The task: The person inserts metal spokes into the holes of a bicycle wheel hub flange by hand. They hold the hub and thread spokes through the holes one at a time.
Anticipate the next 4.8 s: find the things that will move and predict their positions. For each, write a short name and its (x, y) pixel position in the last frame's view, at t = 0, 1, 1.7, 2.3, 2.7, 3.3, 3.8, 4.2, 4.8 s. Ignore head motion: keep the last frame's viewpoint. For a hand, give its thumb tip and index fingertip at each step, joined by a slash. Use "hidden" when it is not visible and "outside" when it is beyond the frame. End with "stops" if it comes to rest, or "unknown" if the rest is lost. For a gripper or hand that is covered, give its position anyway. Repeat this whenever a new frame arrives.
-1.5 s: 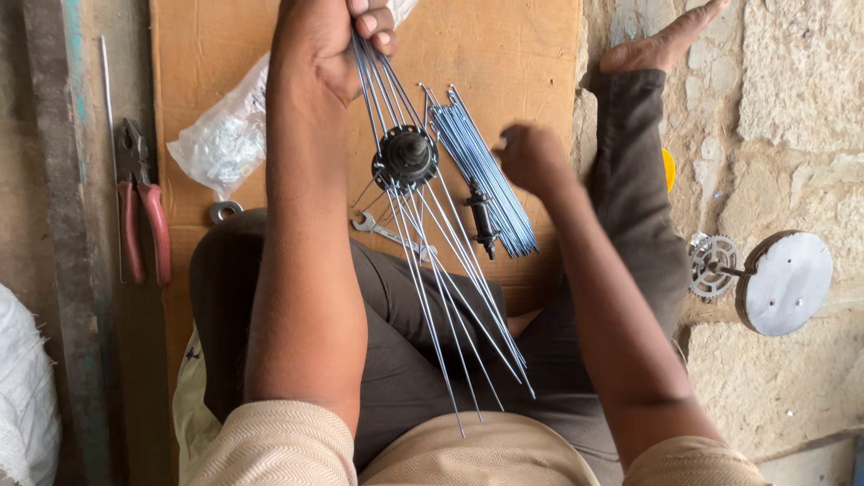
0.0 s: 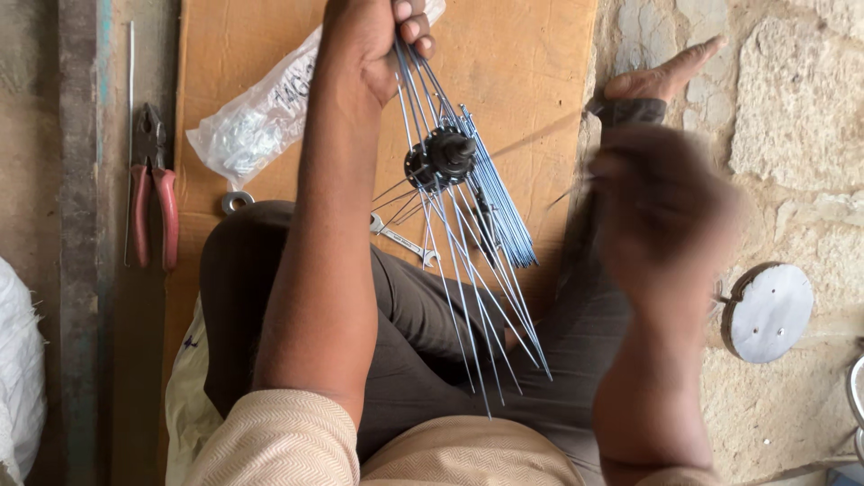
black wheel hub with threaded spokes: (441, 158) (472, 146) (482, 143) (484, 132) (481, 131) (455, 143) (450, 135) (459, 130) (458, 133)
single metal spoke: (574, 124) (657, 191) (646, 227) (638, 200) hidden hidden hidden hidden hidden
small bunch of metal spokes: hidden hidden hidden hidden hidden hidden (705, 196) (686, 220) (599, 169)
right hand: (616, 156)/(614, 149) (575, 204)/(583, 201) (554, 196)/(571, 188) (542, 179)/(557, 167) (543, 182)/(567, 134) (501, 166)/(505, 164) (779, 186)/(831, 164) (709, 224)/(754, 219) (568, 212)/(568, 203)

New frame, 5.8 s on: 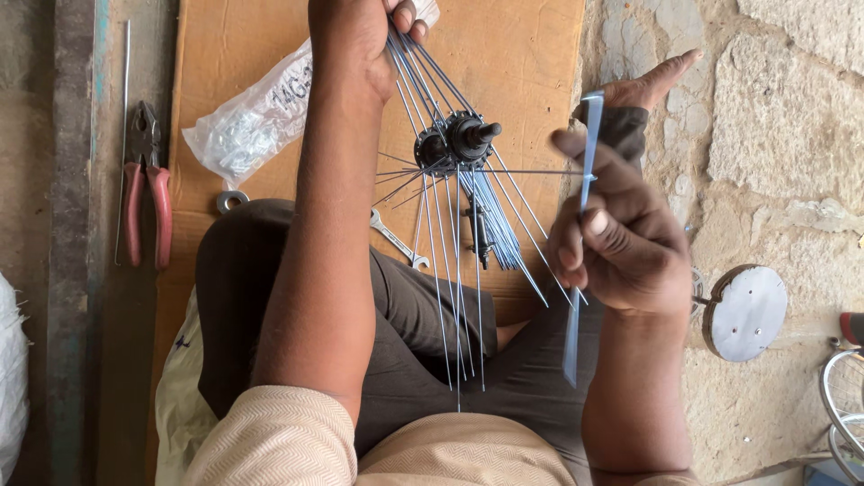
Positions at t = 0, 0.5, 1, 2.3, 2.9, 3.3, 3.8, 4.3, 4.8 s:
black wheel hub with threaded spokes: (455, 143) (457, 139) (456, 135) (461, 124) (494, 132) (762, 309) outside (770, 438) (813, 467)
small bunch of metal spokes: (582, 229) (573, 216) (677, 222) hidden hidden hidden hidden hidden hidden
right hand: (592, 211)/(566, 142) (593, 183)/(544, 130) (654, 211)/(680, 208) (550, 230)/(553, 214) outside outside (464, 187)/(454, 184) (485, 297)/(475, 270) (470, 275)/(461, 262)

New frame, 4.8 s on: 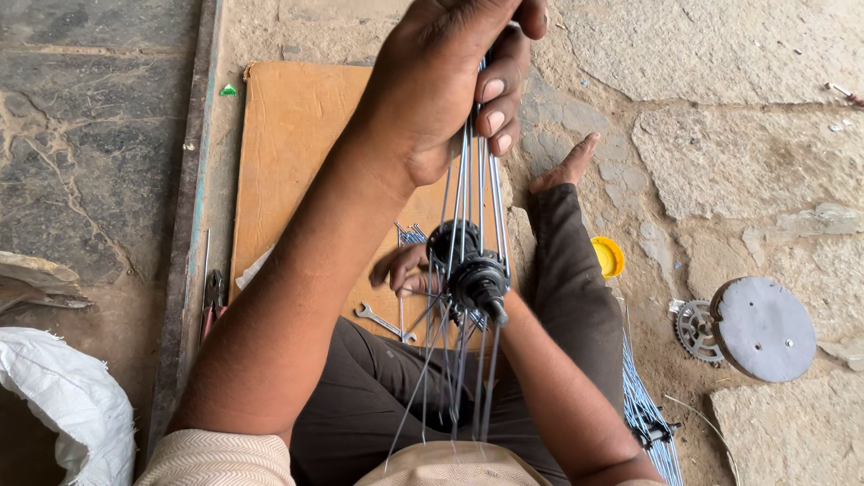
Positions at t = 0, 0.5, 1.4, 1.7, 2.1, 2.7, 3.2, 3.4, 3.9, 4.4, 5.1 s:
black wheel hub with threaded spokes: (468, 267) (440, 229) (441, 255) (436, 256) (408, 220) (410, 217) (404, 232) (392, 229) (397, 230) (398, 227) (404, 223)
small bunch of metal spokes: hidden hidden hidden hidden hidden hidden hidden hidden (504, 193) (521, 159) (487, 151)
left hand: outside/(530, 38) outside/(478, 46) (465, 200)/(470, 143) (487, 144)/(465, 168) (333, 71)/(352, 102) (344, 106)/(357, 127) (344, 124)/(359, 146) (327, 126)/(338, 143) (333, 122)/(348, 139) (334, 122)/(351, 138) (341, 122)/(355, 139)
right hand: (396, 290)/(394, 287) (493, 314)/(422, 313) (487, 98)/(493, 95) (471, 121)/(472, 115) (528, 241)/(533, 219) (526, 181)/(535, 175) (479, 242)/(485, 238) (474, 269)/(481, 269) (515, 177)/(508, 176) (556, 124)/(571, 107) (493, 137)/(512, 127)

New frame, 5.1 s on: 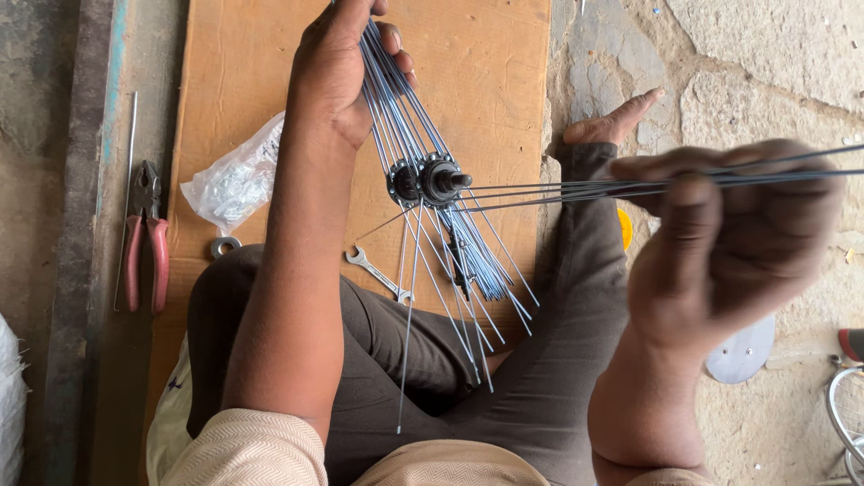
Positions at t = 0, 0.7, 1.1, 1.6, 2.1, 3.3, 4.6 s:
black wheel hub with threaded spokes: (428, 181) (434, 180) (434, 181) (428, 187) (430, 184) (450, 162) (381, 162)
small bunch of metal spokes: (661, 185) (668, 161) (668, 170) (533, 228) (662, 182) (639, 207) hidden
left hand: outside/(375, 17) outside/(374, 18) outside/(373, 21) outside/(378, 22) outside/(381, 21) outside/(369, 9) outside
right hand: (693, 177)/(722, 168) (700, 142)/(730, 144) (709, 155)/(739, 148) (533, 215)/(535, 121) (726, 169)/(747, 158) (576, 193)/(589, 187) (508, 182)/(511, 179)

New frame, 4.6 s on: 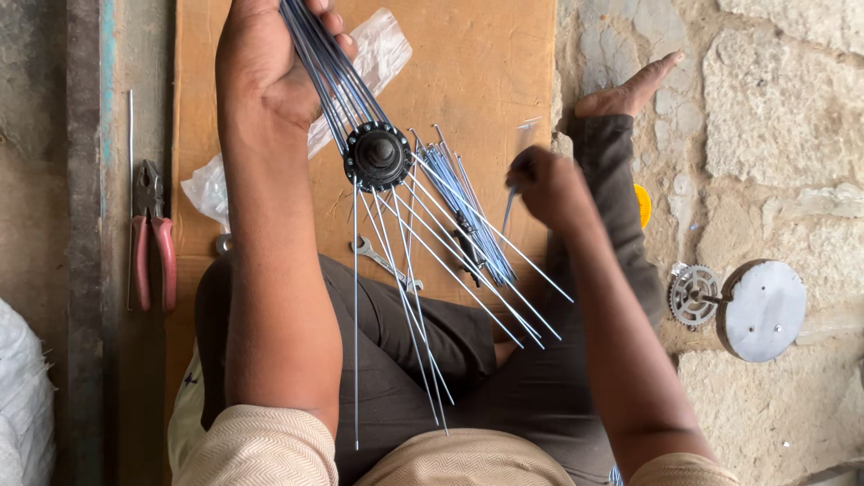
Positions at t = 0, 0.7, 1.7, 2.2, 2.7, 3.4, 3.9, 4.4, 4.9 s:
black wheel hub with threaded spokes: (378, 157) (409, 154) (414, 158) (409, 156) (413, 154) (420, 152) (422, 152) (425, 146) (430, 142)
small bunch of metal spokes: (517, 178) (646, 127) (635, 118) (636, 143) (627, 155) (632, 160) (581, 212) (655, 218) (629, 158)
left hand: outside outside/(331, 3) outside/(347, 8) outside/(344, 4) unknown
right hand: (511, 171)/(514, 168) (691, 105)/(695, 95) (661, 97)/(682, 85) (602, 132)/(603, 136) (669, 135)/(666, 138) (662, 141)/(672, 151) (588, 202)/(583, 197) (665, 208)/(669, 203) (608, 161)/(624, 153)

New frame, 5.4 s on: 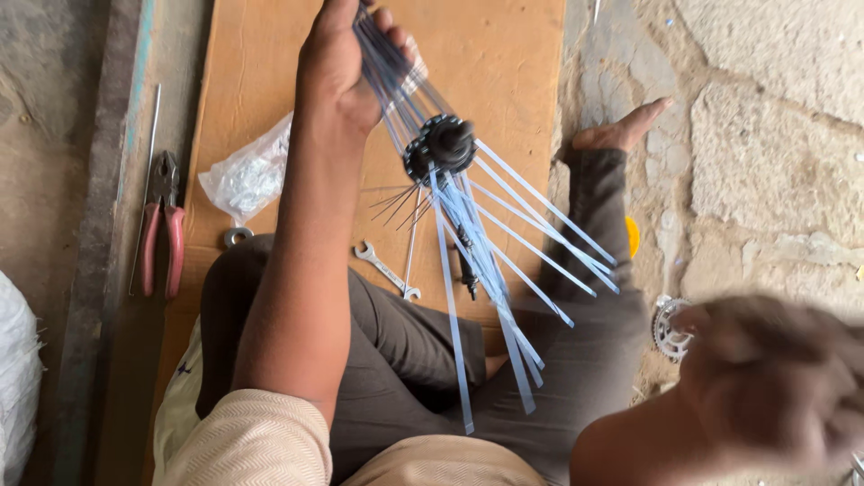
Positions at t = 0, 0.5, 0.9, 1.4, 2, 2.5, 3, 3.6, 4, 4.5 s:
black wheel hub with threaded spokes: (439, 149) (512, 217) hidden hidden hidden outside (727, 425) (634, 389) (617, 416) (626, 408)
left hand: outside/(368, 5) outside unknown
right hand: (792, 309)/(766, 287) (808, 381)/(785, 352) (796, 441)/(782, 409) (460, 263)/(425, 230) (483, 280)/(493, 267) (571, 302)/(507, 278) (732, 450)/(654, 387) (602, 456)/(608, 452) outside/(593, 481) (638, 316)/(648, 304)

